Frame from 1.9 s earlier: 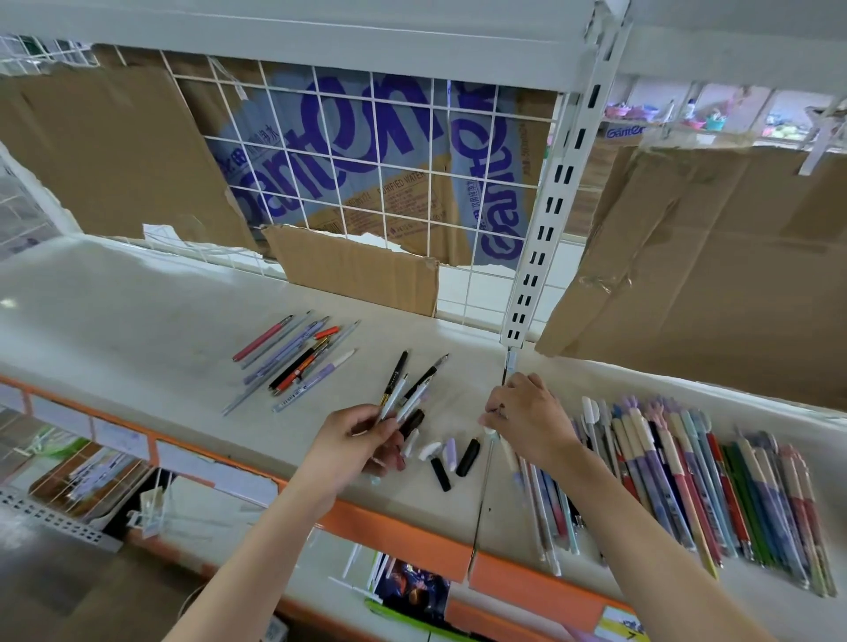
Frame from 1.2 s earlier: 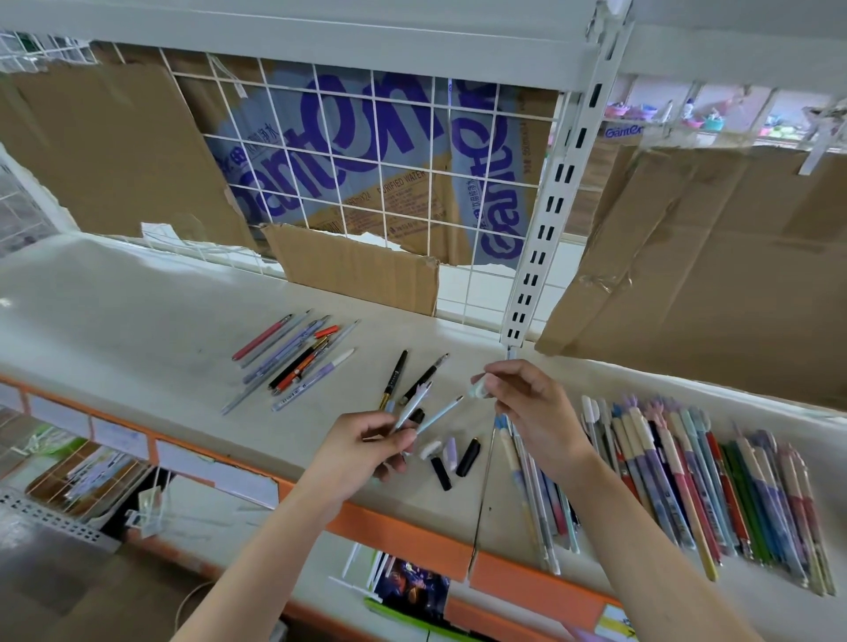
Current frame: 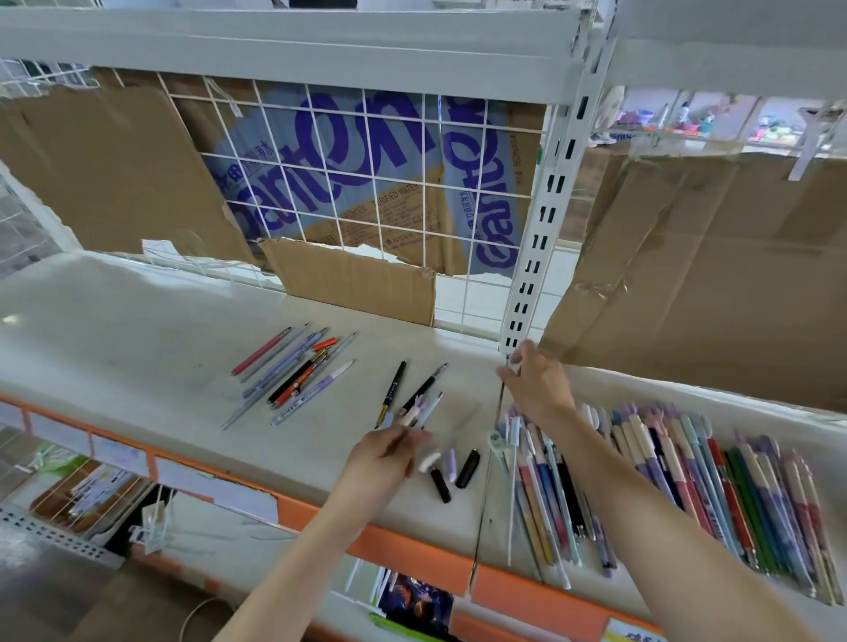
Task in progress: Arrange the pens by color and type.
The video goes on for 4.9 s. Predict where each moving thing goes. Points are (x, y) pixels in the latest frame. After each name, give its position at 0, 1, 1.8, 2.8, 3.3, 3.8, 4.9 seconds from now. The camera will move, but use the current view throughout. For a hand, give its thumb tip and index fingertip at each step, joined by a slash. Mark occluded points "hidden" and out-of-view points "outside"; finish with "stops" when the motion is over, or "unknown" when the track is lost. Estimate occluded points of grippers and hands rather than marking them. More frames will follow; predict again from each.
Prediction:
white pen with round cap: (423, 417) (440, 419) (473, 436) hidden hidden hidden hidden
black pen with silver tip: (423, 388) (423, 388) (423, 388) (405, 382) (369, 409) (384, 416) (362, 408)
black pen cap: hidden hidden hidden (407, 426) (449, 395) (441, 401) (458, 413)
left hand: (412, 428)/(434, 440) (423, 436)/(441, 451) (447, 465)/(442, 458) (406, 384)/(393, 379) (348, 421)/(350, 424) (359, 424)/(372, 424) (338, 412)/(351, 429)
right hand: (499, 365)/(511, 362) (457, 399)/(453, 383) (480, 390)/(496, 374) (417, 424)/(406, 407) (468, 399)/(456, 391) (461, 398)/(447, 392) (465, 400)/(457, 406)

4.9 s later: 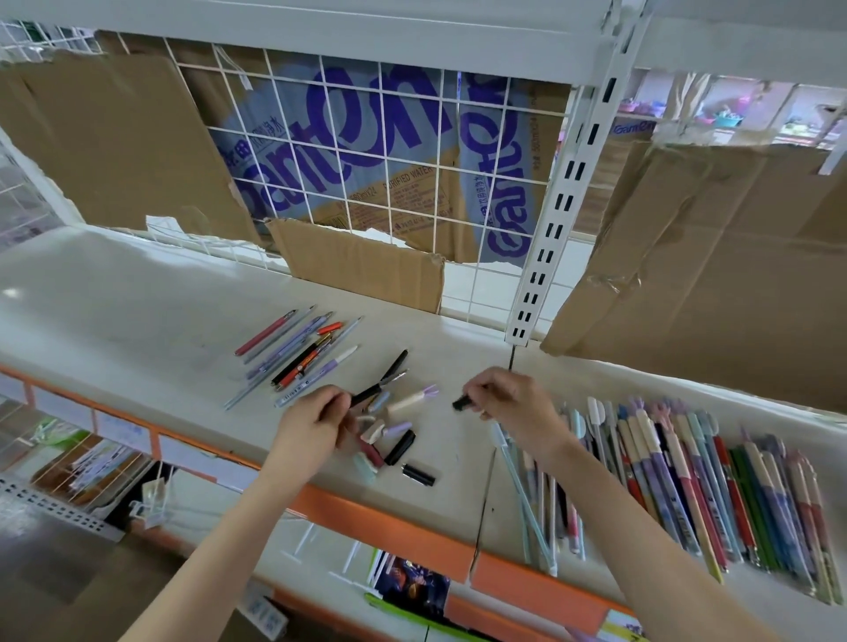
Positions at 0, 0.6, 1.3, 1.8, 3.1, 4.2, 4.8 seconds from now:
black pen with silver tip: (368, 393) (348, 411) (374, 405) (330, 404) (384, 415) (427, 430) (410, 424)
black pen cap: (464, 401) (440, 456) (440, 456) hidden (434, 392) (448, 373) (467, 363)
black pen cap: (400, 447) (416, 397) (424, 406) (420, 440) stops
left hand: (343, 396)/(355, 413) (329, 421)/(344, 416) (354, 403)/(368, 405) (331, 401)/(337, 422) (386, 419)/(393, 427) (437, 418)/(458, 420) (415, 432)/(430, 435)
right hand: (471, 389)/(463, 394) (424, 398)/(423, 396) (434, 398)/(422, 409) (414, 445)/(413, 441) (446, 385)/(438, 381) (450, 359)/(443, 355) (470, 352)/(463, 346)

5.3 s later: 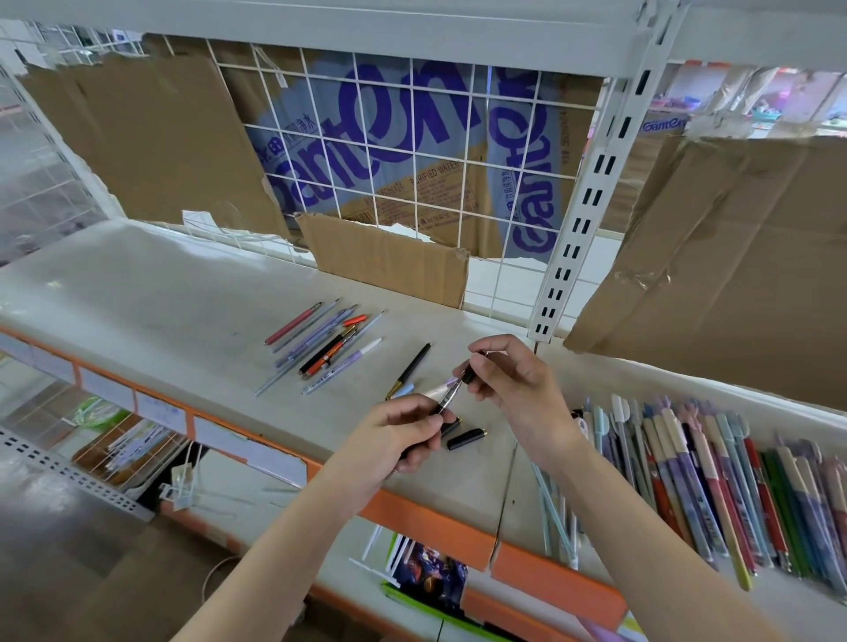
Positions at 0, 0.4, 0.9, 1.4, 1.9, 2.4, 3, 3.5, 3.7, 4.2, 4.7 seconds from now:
black pen with silver tip: (435, 412) (441, 409) (435, 406) (430, 411) (466, 413) (522, 441) hidden hidden hidden hidden hidden
black pen with gold tip: (409, 371) (409, 371) (409, 371) (409, 371) (409, 371) (409, 371) (416, 358) (400, 335) (387, 352) (419, 383) (442, 393)
black pen cap: (472, 371) (466, 376) (465, 373) (465, 375) (480, 386) (507, 389) hidden hidden hidden hidden hidden
black pen cap: (450, 426) (450, 426) (450, 426) (450, 426) (450, 426) (450, 426) (450, 426) (450, 426) (445, 427) (488, 362) (481, 362)
left hand: (439, 421)/(453, 426) (441, 417)/(452, 429) (438, 410)/(456, 424) (440, 414)/(450, 419) (461, 429)/(475, 438) (403, 368)/(410, 370) (412, 371)/(406, 369) (406, 337)/(404, 350) (406, 364)/(407, 351) (412, 392)/(420, 387) (427, 404)/(441, 401)
right hand: (474, 359)/(470, 354) (463, 369)/(458, 361) (458, 377)/(458, 361) (453, 381)/(455, 365) (477, 380)/(482, 386) (496, 386)/(504, 375) (460, 444)/(460, 429) (457, 423)/(452, 407) (450, 430)/(441, 414) (489, 360)/(485, 360) (482, 353)/(477, 360)

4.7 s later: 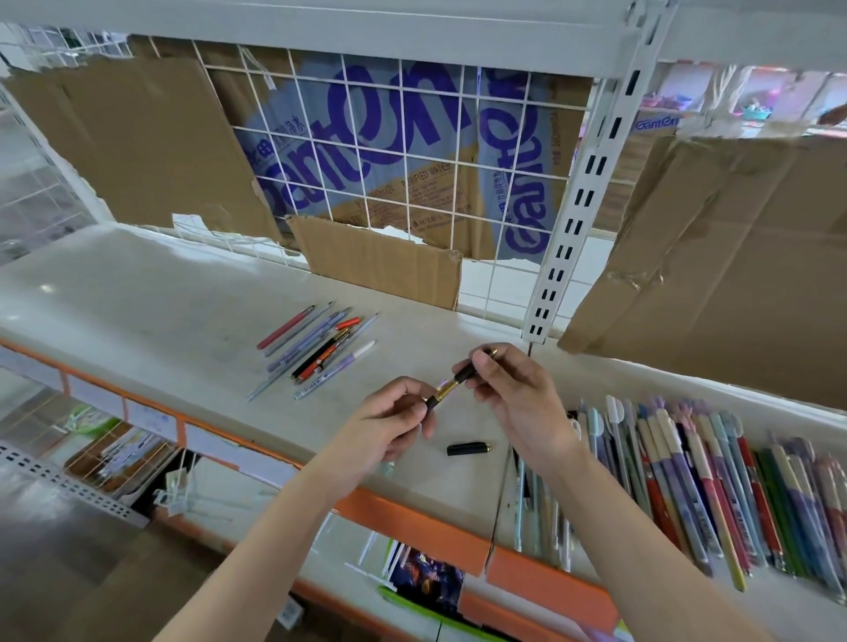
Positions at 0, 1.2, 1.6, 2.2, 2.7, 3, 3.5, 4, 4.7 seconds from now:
black pen with gold tip: (434, 398) (502, 494) (502, 494) (502, 494) (502, 494) (502, 494) (502, 494) (502, 494) hidden
black pen with gold tip: (316, 356) (316, 356) (316, 356) (345, 368) (387, 353) (443, 397) (449, 393) (458, 417) hidden
black pen cap: (471, 368) (502, 436) (502, 436) (502, 436) (502, 436) (502, 436) (502, 436) (502, 436) hidden
black pen cap: (467, 449) (467, 449) (442, 443) (477, 384) (517, 364) (503, 361) (486, 368) (482, 366) hidden
left hand: (420, 408)/(434, 405) (380, 367)/(370, 375) (320, 348)/(301, 345) (321, 357)/(313, 347) (388, 361)/(385, 364) (437, 405)/(432, 407) (442, 406)/(438, 415) (434, 388)/(433, 403) (316, 362)/(303, 352)
right hand: (475, 357)/(470, 363) (493, 412)/(483, 396) (430, 444)/(431, 434) (468, 389)/(462, 387) (505, 364)/(502, 359) (500, 355)/(491, 347) (482, 365)/(475, 354) (474, 363)/(486, 345) (377, 347)/(371, 342)

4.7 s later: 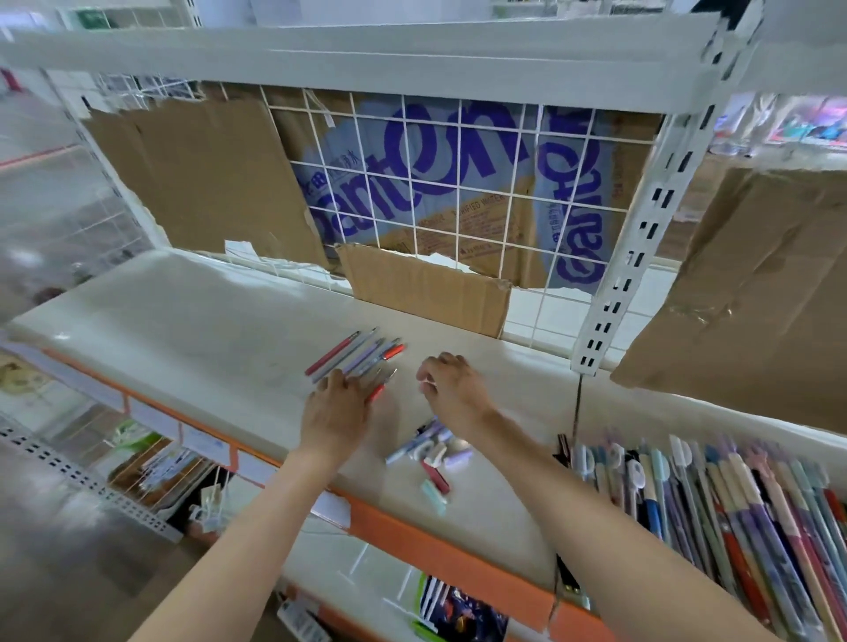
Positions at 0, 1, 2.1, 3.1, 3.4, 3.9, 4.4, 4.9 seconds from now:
orange pen: (375, 393) (344, 364) (360, 392) (500, 467) stops
orange pen cap: (393, 352) (415, 334) (419, 348) (523, 445) (523, 445) hidden hidden hidden
pinkish red pen: (332, 353) (332, 353) (332, 353) (335, 348) (336, 354) (392, 423) (395, 427) (403, 418)
pinkish red pen cap: (435, 478) (435, 478) (435, 478) (435, 478) (433, 467) (462, 403) (453, 406) (454, 402)
left hand: (364, 391)/(351, 380) (357, 381)/(353, 390) (386, 387)/(403, 397) (323, 350)/(314, 349) (325, 355)/(315, 354) (391, 420)/(392, 446) (396, 425)/(387, 450) (408, 427)/(406, 438)
right hand: (426, 377)/(419, 371) (415, 334)/(416, 328) (422, 347)/(423, 339) (432, 449)/(437, 457) (418, 452)/(432, 462) (463, 404)/(460, 390) (452, 407)/(461, 400) (449, 406)/(459, 406)

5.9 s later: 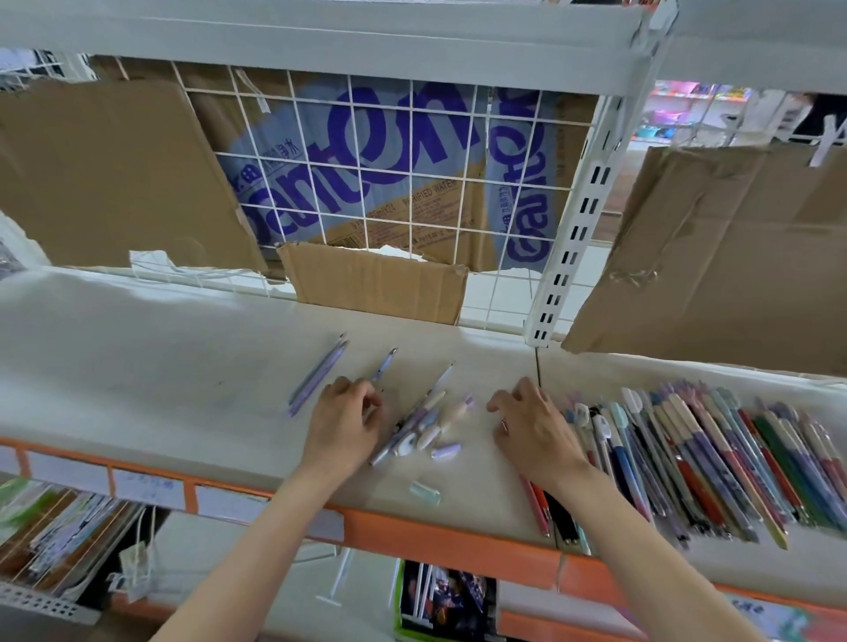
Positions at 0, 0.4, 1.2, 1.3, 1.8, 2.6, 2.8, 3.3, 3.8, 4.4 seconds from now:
purple and white pen: (406, 429) (411, 414) (411, 397) (405, 410) (419, 398) (524, 506) (524, 506) (524, 506) (524, 506) hidden
long cream cap with purple end: (454, 414) (453, 422) (466, 377) (453, 396) (455, 377) (472, 404) (477, 411) (488, 429) (488, 429) hidden
lavender pen: (318, 379) (318, 379) (318, 379) (318, 379) (318, 379) (345, 373) (367, 384) (406, 399) (410, 393) (425, 386)
lavender pen cap: (445, 451) (445, 451) (445, 451) (445, 451) (445, 451) (446, 449) (448, 415) (450, 378) (455, 374) (458, 363)
left hand: (380, 406)/(378, 404) (420, 407)/(409, 404) (392, 408)/(388, 413) (395, 415)/(394, 420) (404, 398)/(400, 411) (333, 383)/(334, 389) (361, 400)/(360, 414) (396, 413)/(396, 427) (401, 411)/(402, 420) (420, 409)/(427, 408)
right hand: (502, 414)/(490, 399) (454, 419)/(452, 408) (460, 385)/(457, 379) (446, 401)/(444, 398) (440, 368)/(454, 355) (431, 458)/(439, 452) (433, 422)/(434, 417) (458, 365)/(455, 367) (462, 363)/(460, 365) (447, 364)/(455, 359)

